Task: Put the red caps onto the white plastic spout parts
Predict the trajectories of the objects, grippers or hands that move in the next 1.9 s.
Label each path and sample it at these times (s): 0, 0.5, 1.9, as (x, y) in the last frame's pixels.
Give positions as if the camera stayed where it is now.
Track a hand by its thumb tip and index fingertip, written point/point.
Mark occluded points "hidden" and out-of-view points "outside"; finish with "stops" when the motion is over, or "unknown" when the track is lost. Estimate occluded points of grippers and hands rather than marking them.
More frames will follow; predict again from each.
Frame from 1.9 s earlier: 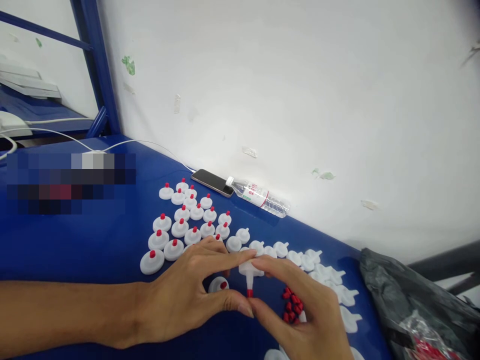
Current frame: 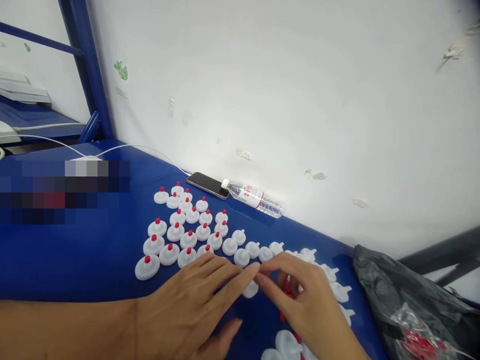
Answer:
white plastic spout part: (251, 288) (239, 316) (237, 298)
left hand: (231, 316)/(257, 273) (237, 323)/(259, 288) (232, 309)/(251, 284)
right hand: (259, 274)/(257, 283) (283, 274)/(281, 279) (253, 298)/(255, 296)

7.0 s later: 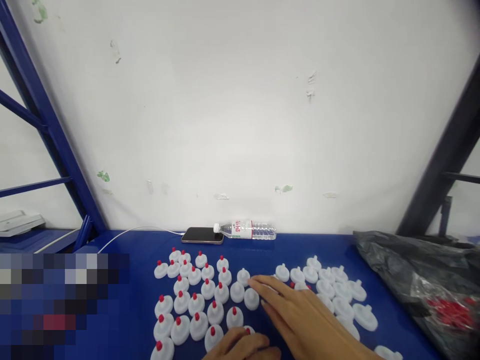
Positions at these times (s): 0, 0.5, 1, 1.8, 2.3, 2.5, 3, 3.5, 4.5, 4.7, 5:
white plastic spout part: (252, 298) (265, 316) (265, 331) outside outside outside (263, 359) outside (255, 357) (240, 345) (234, 337)
small red cap: hidden hidden hidden hidden (273, 310) (269, 333) (267, 352) hidden hidden hidden hidden
white plastic spout part: hidden (259, 286) (259, 286) (259, 286) (259, 286) (259, 286) (259, 286) (259, 286) (259, 286) (264, 304) (264, 328)

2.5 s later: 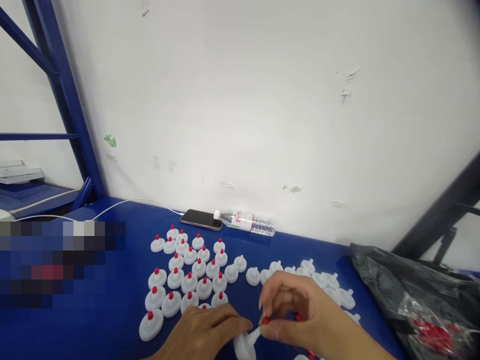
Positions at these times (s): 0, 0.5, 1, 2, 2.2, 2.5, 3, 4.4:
white plastic spout part: (245, 346) (247, 344) (251, 350) (242, 341) (227, 327) (224, 319) hidden hidden
small red cap: (265, 322) (262, 339) hidden hidden hidden hidden hidden hidden
white plastic spout part: (253, 276) (253, 276) (253, 276) (253, 276) (257, 293) (254, 316) (245, 340) (245, 349)
left hand: outside/(253, 327) outside/(255, 323) outside/(256, 335) (231, 332)/(253, 338) (223, 331)/(244, 332) (220, 330)/(248, 318) (232, 348)/(243, 334) (249, 353)/(256, 331)
right hand: (265, 337)/(263, 310) outside/(260, 321) outside/(238, 331) (269, 292)/(251, 277) (271, 291)/(248, 285) (267, 310)/(249, 311) (253, 338)/(247, 341) (285, 333)/(284, 329)

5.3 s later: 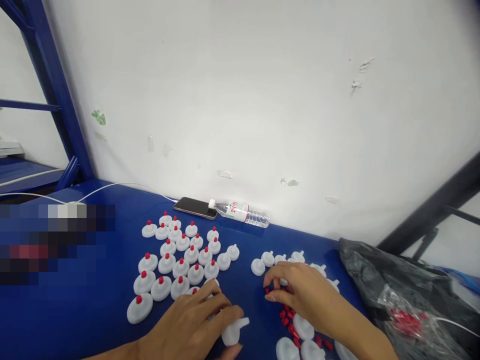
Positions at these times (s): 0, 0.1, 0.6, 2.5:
small red cap: (267, 290) (265, 292) (251, 306) hidden
left hand: (236, 337)/(244, 317) (235, 338)/(245, 317) (237, 336)/(245, 310) (233, 324)/(247, 311)
right hand: (270, 293)/(267, 292) (269, 291)/(266, 294) (253, 306)/(250, 311) (241, 351)/(228, 297)

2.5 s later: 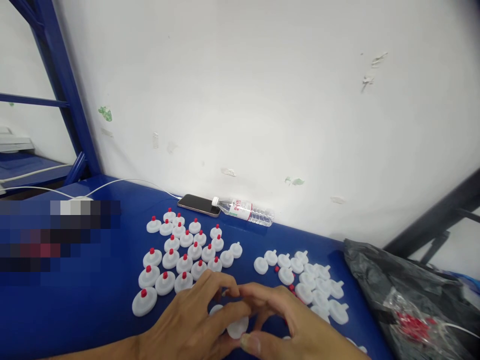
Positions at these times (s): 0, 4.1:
white plastic spout part: (237, 325) (236, 301)
left hand: (237, 320)/(250, 309) (231, 354)/(258, 334)
right hand: (245, 348)/(231, 294) (282, 269)/(286, 312)

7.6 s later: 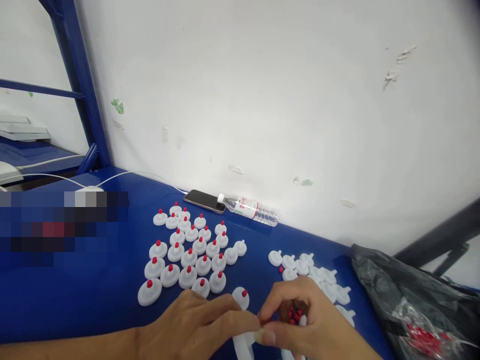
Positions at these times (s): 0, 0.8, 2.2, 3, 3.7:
small red cap: hidden hidden (267, 327) (258, 332) (259, 329)
left hand: outside/(259, 329) outside/(260, 335) (236, 345)/(256, 324) outside/(266, 315) outside/(270, 318)
right hand: (256, 325)/(256, 325) (293, 310)/(289, 314) (261, 327)/(265, 319) (250, 317)/(236, 294) (255, 316)/(237, 296)

